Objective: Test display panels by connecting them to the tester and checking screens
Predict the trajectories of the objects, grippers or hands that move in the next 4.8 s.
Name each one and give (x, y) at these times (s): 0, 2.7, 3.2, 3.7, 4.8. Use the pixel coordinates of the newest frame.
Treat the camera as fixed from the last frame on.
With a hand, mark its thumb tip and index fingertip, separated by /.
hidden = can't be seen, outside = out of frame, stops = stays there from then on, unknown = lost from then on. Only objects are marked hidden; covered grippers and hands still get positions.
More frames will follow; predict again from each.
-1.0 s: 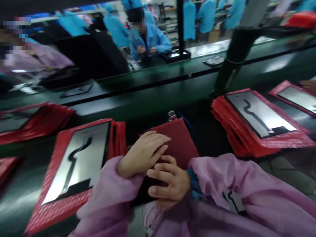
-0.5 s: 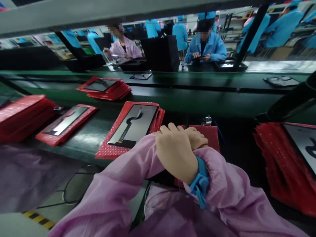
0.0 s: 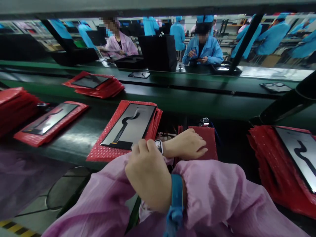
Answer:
left hand: (196, 144)/(194, 149) (200, 150)/(203, 149) (199, 150)/(199, 147) unknown

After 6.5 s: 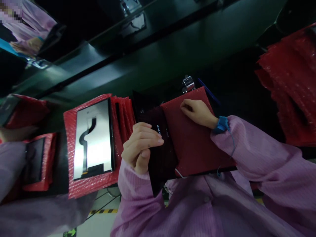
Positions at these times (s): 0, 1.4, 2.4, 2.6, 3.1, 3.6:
display panel with black screen, silver back and flex cable: (157, 145) (156, 143) (153, 144) (151, 144) (149, 141) (150, 139)
right hand: (182, 109)/(181, 111) (183, 110)/(180, 111) (181, 118)/(180, 119) (181, 119)/(180, 119) (180, 120)/(175, 117) (179, 120)/(177, 119)

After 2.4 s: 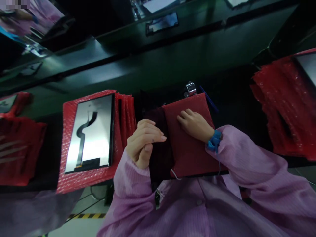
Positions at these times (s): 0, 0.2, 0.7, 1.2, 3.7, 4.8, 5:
display panel with black screen, silver back and flex cable: (157, 140) (156, 140) (154, 137) (154, 136) hidden (158, 134) (158, 133)
right hand: (181, 120)/(179, 121) (181, 121)/(179, 121) (180, 122)/(175, 119) (179, 122)/(176, 121) (178, 122)/(176, 124) (182, 128)/(181, 129) (181, 127)/(181, 128)

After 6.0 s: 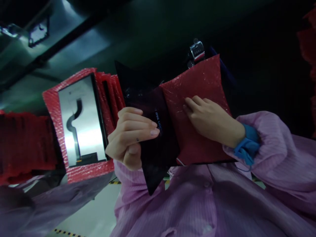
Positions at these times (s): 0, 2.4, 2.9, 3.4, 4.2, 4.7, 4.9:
display panel with black screen, silver back and flex cable: (150, 128) hidden hidden (134, 119) (149, 139) (154, 146) (156, 149)
right hand: (189, 114)/(187, 111) (174, 142)/(165, 118) (175, 141)/(162, 117) (175, 137)/(163, 120) (179, 116)/(174, 108) (178, 125)/(157, 111) (169, 120)/(130, 114)

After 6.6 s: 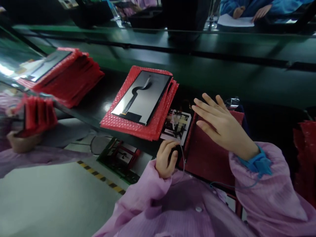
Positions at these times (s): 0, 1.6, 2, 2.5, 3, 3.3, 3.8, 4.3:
display panel with black screen, silver back and flex cable: (192, 134) (190, 130) (212, 129) (210, 137) stops
left hand: (175, 150)/(180, 143) (202, 127)/(204, 106) (234, 145)/(238, 121) (195, 116)/(200, 115) (177, 114)/(182, 107) (170, 135)/(171, 127) (174, 138)/(172, 131) (177, 131)/(172, 126)
right hand: (197, 123)/(187, 108) (219, 113)/(216, 106) (237, 123)/(230, 128) (235, 128)/(232, 132) (202, 114)/(198, 116) (194, 125)/(191, 126) (178, 143)/(181, 145) (174, 140)/(175, 145)

